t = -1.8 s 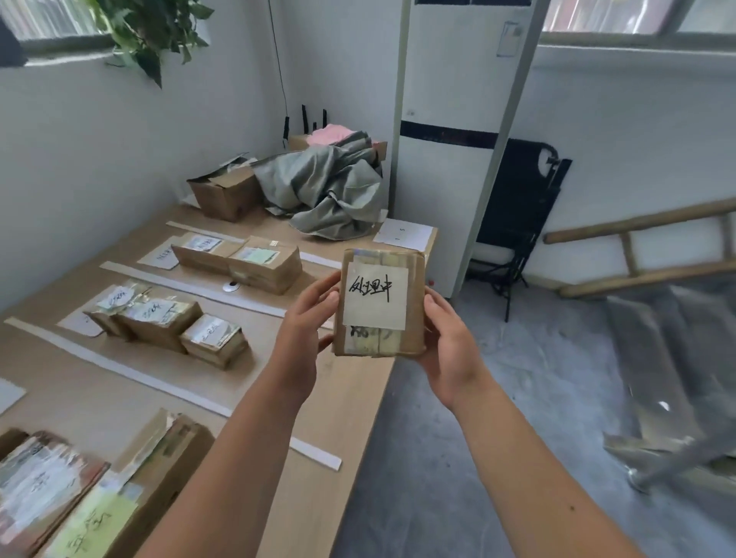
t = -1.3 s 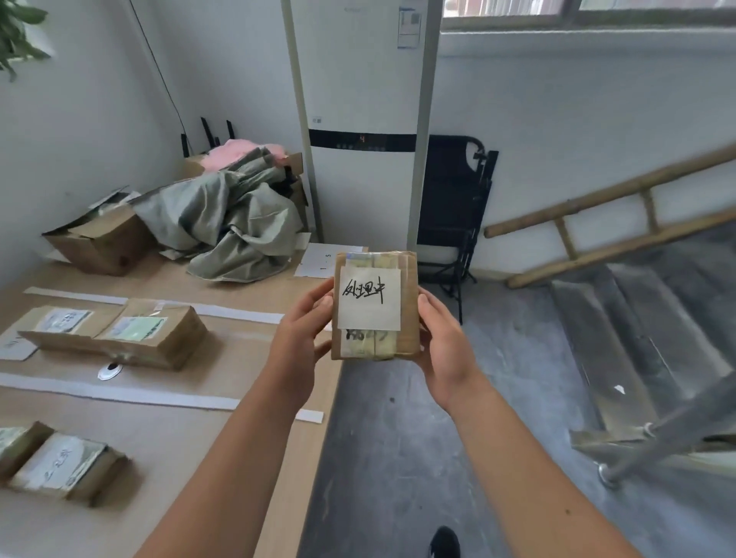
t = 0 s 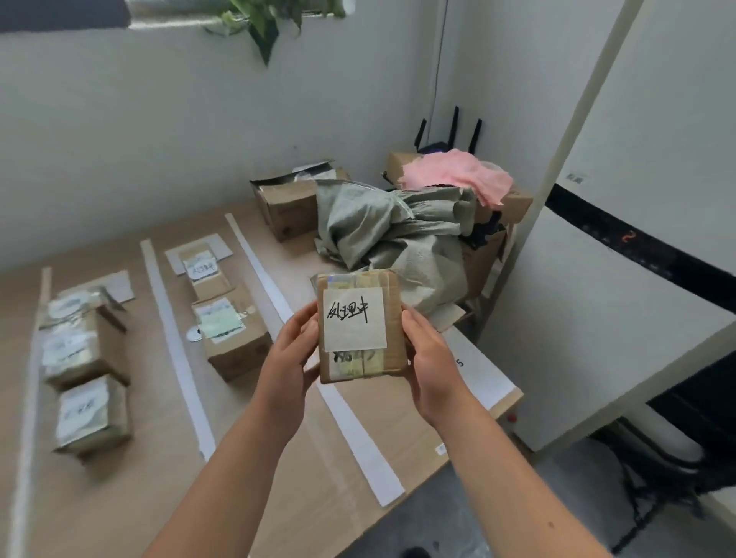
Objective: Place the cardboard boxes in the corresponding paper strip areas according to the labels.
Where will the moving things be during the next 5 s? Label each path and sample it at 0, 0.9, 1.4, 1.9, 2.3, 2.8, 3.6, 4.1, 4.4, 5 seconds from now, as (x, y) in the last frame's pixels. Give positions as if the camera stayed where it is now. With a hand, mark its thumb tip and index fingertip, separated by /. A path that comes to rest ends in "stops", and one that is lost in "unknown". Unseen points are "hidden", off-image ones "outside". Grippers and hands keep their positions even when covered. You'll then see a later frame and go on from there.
small taped cardboard box with white 处理中 note: (361, 326) (254, 386) (249, 378) stops
left hand: (316, 322)/(323, 303) (210, 384)/(232, 376) (224, 373)/(231, 368) (208, 362)/(212, 370) (170, 410)/(167, 400) outside unknown
right hand: (403, 314)/(383, 302) (270, 362)/(255, 370) (257, 354)/(251, 357) (267, 339)/(268, 341) (250, 361)/(237, 359) outside unknown

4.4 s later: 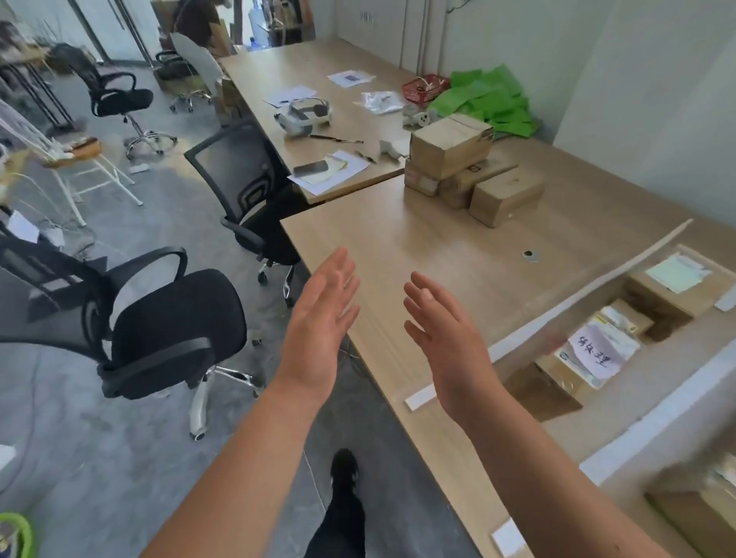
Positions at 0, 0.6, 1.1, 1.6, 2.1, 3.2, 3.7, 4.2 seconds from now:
wide creased cardboard box with 已完成 label: (452, 145) (452, 145) (452, 145) (452, 145) (451, 143) (523, 136) (658, 289) outside
left hand: (340, 269)/(348, 244) (355, 131)/(371, 136) (403, 127)/(411, 131) (413, 124)/(413, 121) (433, 127)/(435, 129) (468, 126)/(484, 118) (559, 228)/(600, 213) outside
right hand: (419, 289)/(412, 270) (391, 160)/(396, 158) (437, 150)/(443, 148) (441, 137)/(450, 146) (449, 135)/(464, 145) (490, 154)/(525, 143) (539, 304)/(626, 329) unknown

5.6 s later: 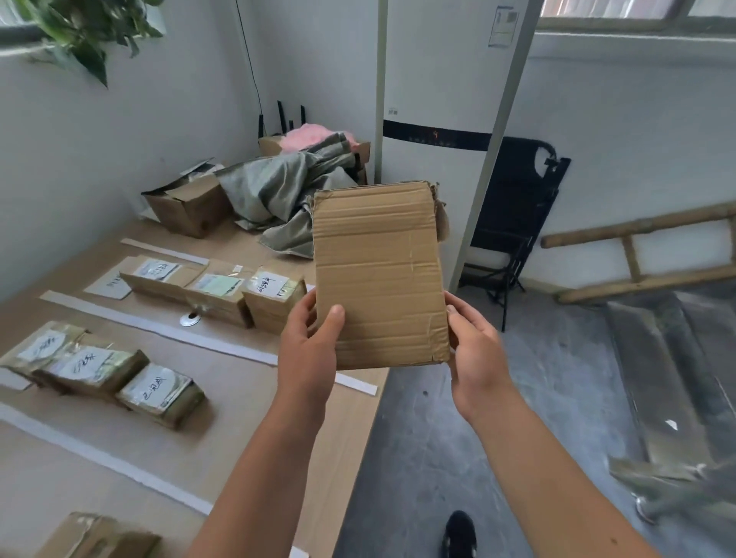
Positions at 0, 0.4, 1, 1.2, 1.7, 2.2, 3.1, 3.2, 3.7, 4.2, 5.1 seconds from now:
wide creased cardboard box with 已完成 label: (381, 276) (346, 240) (317, 221) (298, 220) (262, 264) (247, 267) (265, 373) (269, 378) (272, 403) (269, 422) (260, 431)
left hand: (337, 307)/(324, 286) (328, 259)/(317, 252) (341, 231)/(286, 243) (320, 249)/(287, 242) (269, 284)/(270, 285) (222, 305)/(233, 287) (242, 398)/(244, 393) (245, 402)/(247, 400) (254, 436)/(252, 427) (248, 445)/(245, 447) (241, 440)/(218, 461)
right hand: (448, 311)/(434, 292) (404, 249)/(400, 240) (372, 185)/(347, 211) (349, 197)/(334, 211) (322, 239)/(293, 221) (308, 241)/(284, 219) (312, 343)/(290, 330) (315, 348)/(293, 338) (314, 367)/(293, 361) (300, 383)/(283, 385) (277, 387)/(268, 384)

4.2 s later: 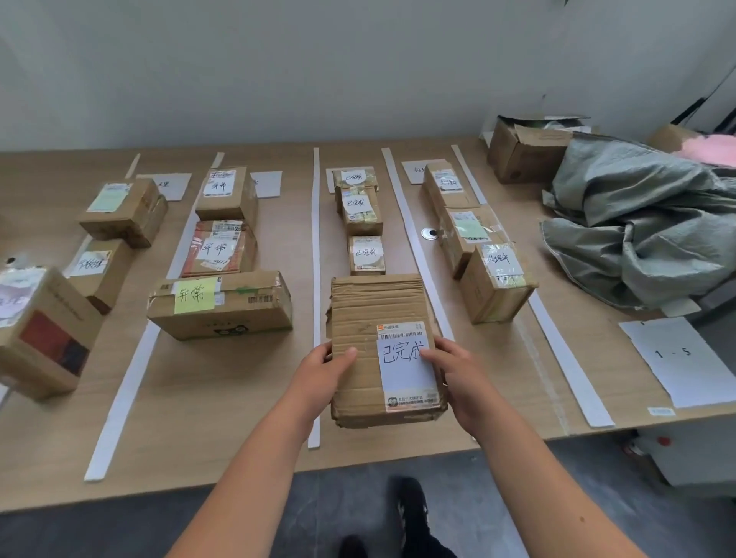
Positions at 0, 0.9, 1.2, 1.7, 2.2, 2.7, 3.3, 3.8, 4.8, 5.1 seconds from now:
left hand: (352, 345)/(353, 343) (363, 338)/(344, 332) (364, 303)/(337, 292) (224, 297)/(178, 280) outside outside outside outside outside outside
right hand: (424, 354)/(413, 340) (417, 337)/(417, 328) (401, 296)/(403, 285) (244, 301)/(241, 274) outside outside outside outside outside outside

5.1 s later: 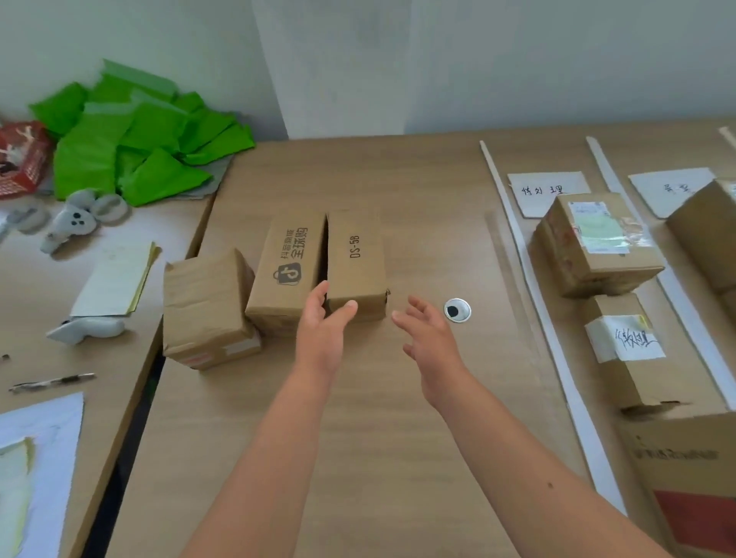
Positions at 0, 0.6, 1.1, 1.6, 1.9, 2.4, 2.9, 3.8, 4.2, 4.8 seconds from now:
long DS-5B cardboard box with green note: (357, 261) (360, 256) (374, 256) (495, 282) (700, 364) outside hidden hidden hidden hidden
left hand: (357, 303)/(331, 282) (353, 287)/(338, 272) (367, 296)/(353, 274) (481, 367)/(472, 323) (705, 511)/(692, 436) unknown
right hand: (389, 314)/(404, 296) (364, 282)/(375, 268) (386, 289)/(392, 273) (527, 364)/(531, 327) outside unknown

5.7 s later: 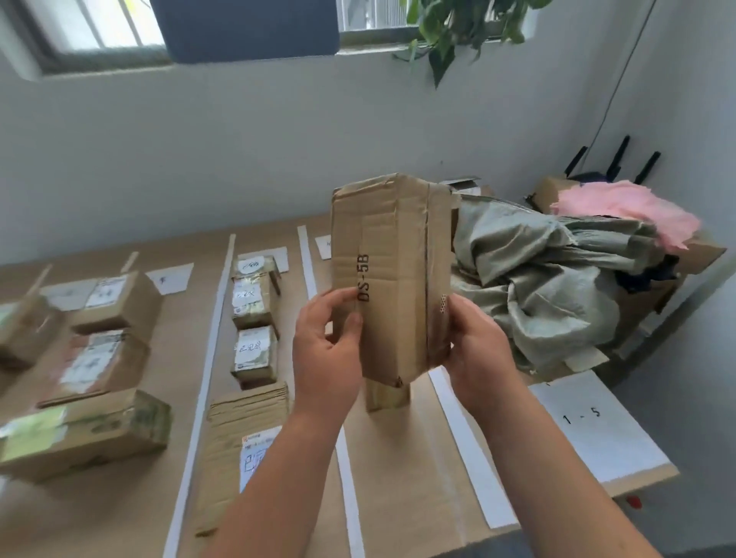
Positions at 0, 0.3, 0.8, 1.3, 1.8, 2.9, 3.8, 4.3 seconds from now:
long DS-5B cardboard box with green note: (391, 278) (391, 253) (298, 227) (308, 236) (305, 265) outside outside outside
left hand: (353, 312)/(357, 288) (312, 264)/(333, 259) (233, 252)/(226, 261) (234, 255)/(267, 254) (238, 274)/(263, 260) outside outside outside
right hand: (439, 299)/(424, 305) (419, 275)/(416, 273) (371, 255)/(374, 232) (361, 274)/(359, 248) (354, 294)/(347, 258) (41, 493)/(23, 452) outside outside

